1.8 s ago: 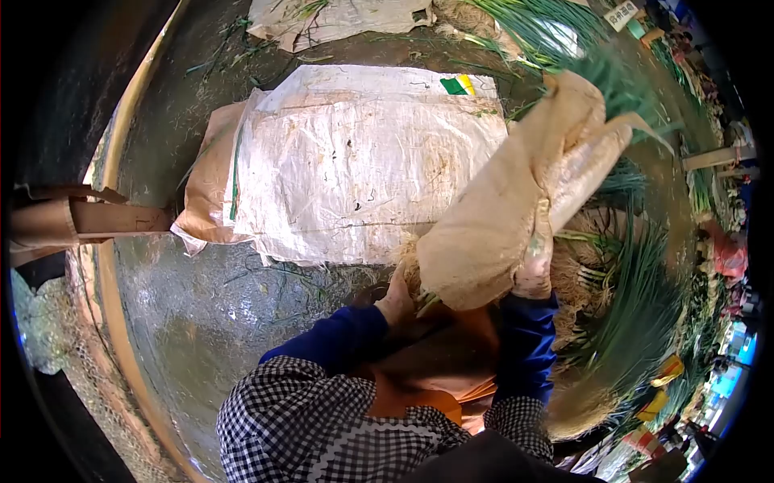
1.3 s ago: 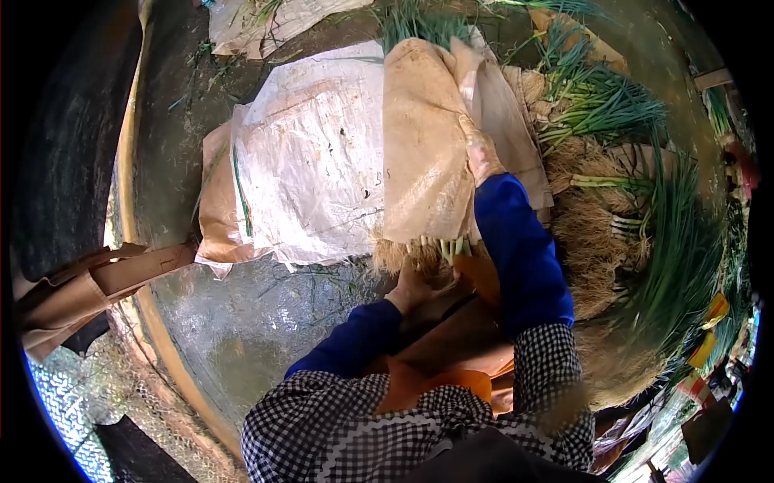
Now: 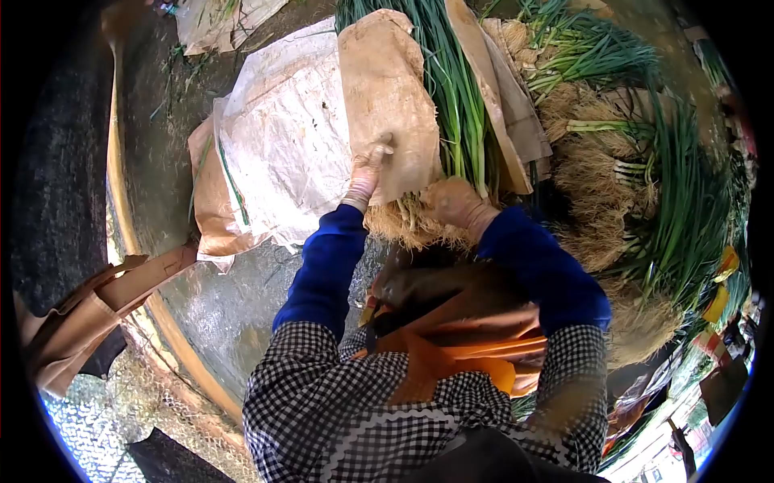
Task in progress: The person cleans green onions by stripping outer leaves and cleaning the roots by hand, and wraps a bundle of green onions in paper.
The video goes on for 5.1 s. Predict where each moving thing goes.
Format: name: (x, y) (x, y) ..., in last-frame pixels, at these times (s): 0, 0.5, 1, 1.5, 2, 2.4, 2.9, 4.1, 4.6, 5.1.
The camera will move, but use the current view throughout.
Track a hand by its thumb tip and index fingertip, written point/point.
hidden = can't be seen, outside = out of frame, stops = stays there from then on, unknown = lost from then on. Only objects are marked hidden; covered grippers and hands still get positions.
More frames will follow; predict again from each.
large bundle of green onions: (450, 109) (465, 100) stops
small bunch of green onions: hidden hidden hidden hidden hidden (609, 340) (611, 362) (564, 383) (563, 375) (572, 381)
left hand: (385, 150)/(392, 145) (434, 185)/(445, 167) (434, 216)/(437, 211) (361, 275)/(366, 266) (593, 342)/(598, 326) (564, 365)/(565, 366) (573, 385)/(583, 385) (545, 382)/(541, 388) (545, 375)/(542, 380) (544, 385)/(541, 388)
right hand: (421, 206)/(438, 199) (477, 245)/(478, 242) (566, 278)/(568, 268) (497, 222)/(503, 203) (655, 330)/(650, 325) (588, 369)/(580, 373) (583, 386)/(580, 381) (508, 389)/(503, 390) (513, 399)/(512, 399) (569, 380)/(558, 379)

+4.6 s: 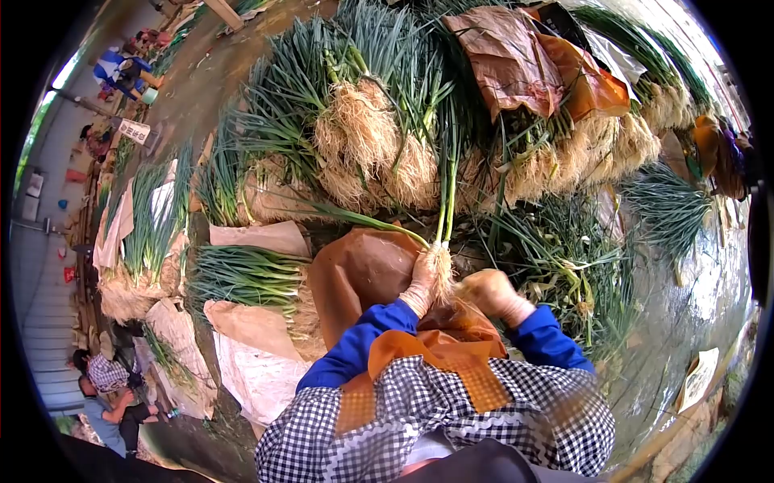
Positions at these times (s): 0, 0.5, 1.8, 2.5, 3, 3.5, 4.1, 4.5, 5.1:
small bunch of green onions: (445, 215) (448, 202) (442, 211) (439, 209) (444, 209) (446, 210) (420, 178) (435, 206) (445, 213)
left hand: (437, 242)/(446, 244) (441, 247)/(449, 248) (429, 243)/(435, 252) (425, 240)/(435, 247) (428, 239)/(439, 243) (430, 239)/(440, 242) (419, 221)/(429, 218) (448, 252)/(450, 245) (446, 253)/(448, 253)
right hand: (465, 283)/(473, 280) (444, 209)/(453, 220) (441, 236)/(440, 241) (449, 208)/(444, 217) (456, 245)/(460, 233) (451, 244)/(451, 235) (453, 150)/(465, 149) (466, 226)/(467, 231) (480, 253)/(481, 266)

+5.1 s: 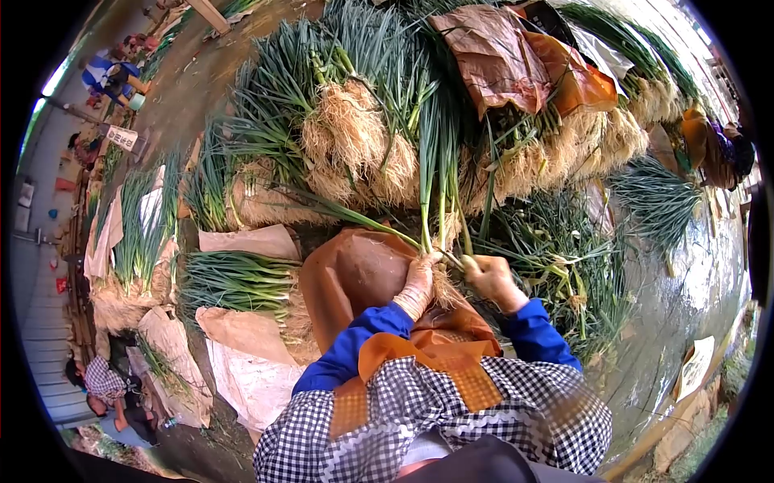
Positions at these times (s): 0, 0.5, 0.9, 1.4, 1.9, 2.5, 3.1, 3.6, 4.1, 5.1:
left hand: (436, 252)/(439, 252) (434, 254)/(437, 248) (438, 244)/(444, 242) (441, 249)/(445, 242) (428, 241)/(440, 233) (445, 259)/(451, 250) (432, 253)/(442, 242) (455, 268)/(463, 255) (452, 266)/(454, 259) (426, 259)/(436, 255)
right hand: (471, 250)/(473, 263) (439, 252)/(450, 251) (492, 236)/(495, 235) (450, 222)/(452, 225) (464, 253)/(464, 263) (445, 212)/(443, 214) (484, 257)/(478, 263) (464, 210)/(455, 210) (449, 252)/(444, 248) (438, 263)/(436, 262)

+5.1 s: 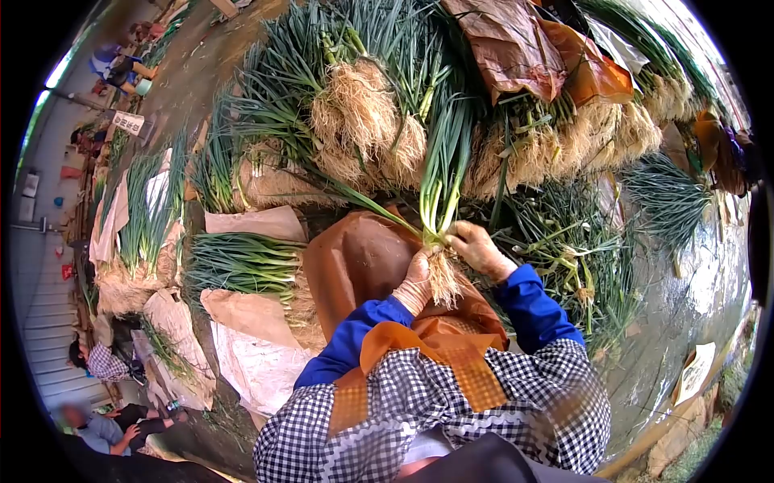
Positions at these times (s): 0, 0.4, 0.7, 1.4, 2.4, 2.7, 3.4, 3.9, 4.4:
right hand: (448, 248)/(445, 246) (453, 232)/(458, 229) (501, 272)/(501, 264) (453, 209)/(454, 216) (503, 280)/(502, 279) (470, 264)/(472, 232) (476, 267)/(482, 264) (453, 233)/(454, 227) (451, 220)/(460, 229)

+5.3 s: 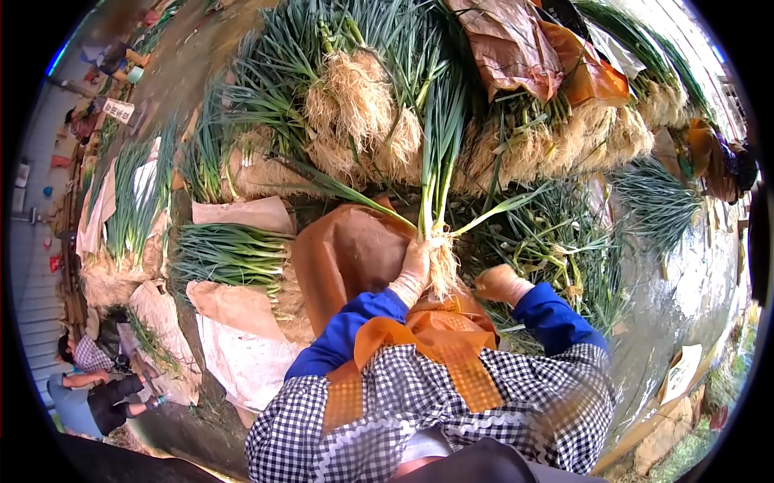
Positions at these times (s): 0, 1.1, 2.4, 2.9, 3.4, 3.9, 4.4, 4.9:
small bunch of green onions: (434, 198) (444, 202) (442, 212) (444, 208) (442, 211) (444, 208) (445, 212) (427, 205)
left hand: (441, 241)/(440, 223) (436, 244)/(441, 240) (448, 252)/(450, 252) (448, 253)/(448, 250) (445, 251)/(450, 246) (439, 252)/(452, 248) (440, 255)/(459, 248) (424, 251)/(433, 248)
right hand: (473, 280)/(477, 278) (452, 227)/(448, 226) (449, 205)/(461, 213) (451, 208)/(456, 214) (449, 240)/(452, 247) (459, 232)/(453, 232) (481, 267)/(483, 273) (495, 251)/(503, 252)

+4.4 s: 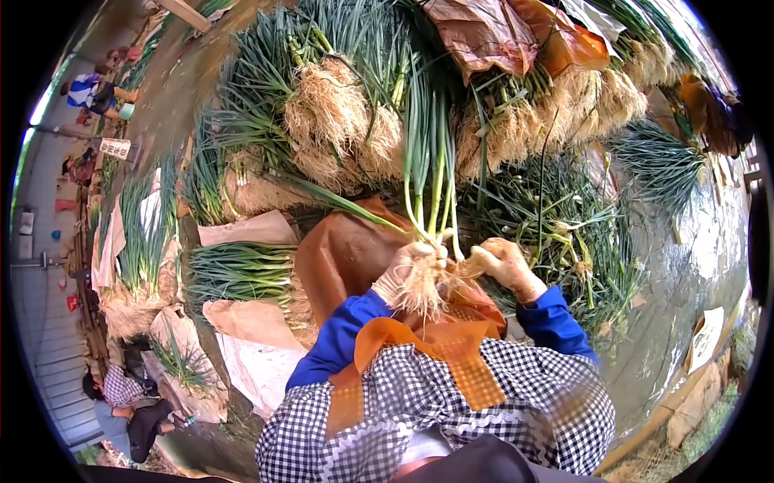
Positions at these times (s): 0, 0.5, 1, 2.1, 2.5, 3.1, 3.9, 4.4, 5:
small bunch of green onions: (431, 203) (412, 199) (373, 190) (314, 136) (350, 159) (380, 169) (382, 179) stops
left hand: (430, 247)/(450, 237) (414, 245)/(425, 241) (390, 246)/(397, 237) (333, 188)/(348, 160) (375, 200)/(388, 189) (425, 222)/(429, 222) (409, 211)/(421, 209) (410, 214)/(416, 212) (409, 211)/(422, 208)
right hand: (474, 254)/(478, 260) (491, 236)/(502, 236) (373, 173)/(359, 160) (391, 96)/(407, 98) (460, 122)/(458, 129) (424, 142)/(425, 150) (453, 230)/(460, 240) (421, 205)/(427, 206) (452, 196)/(448, 197)

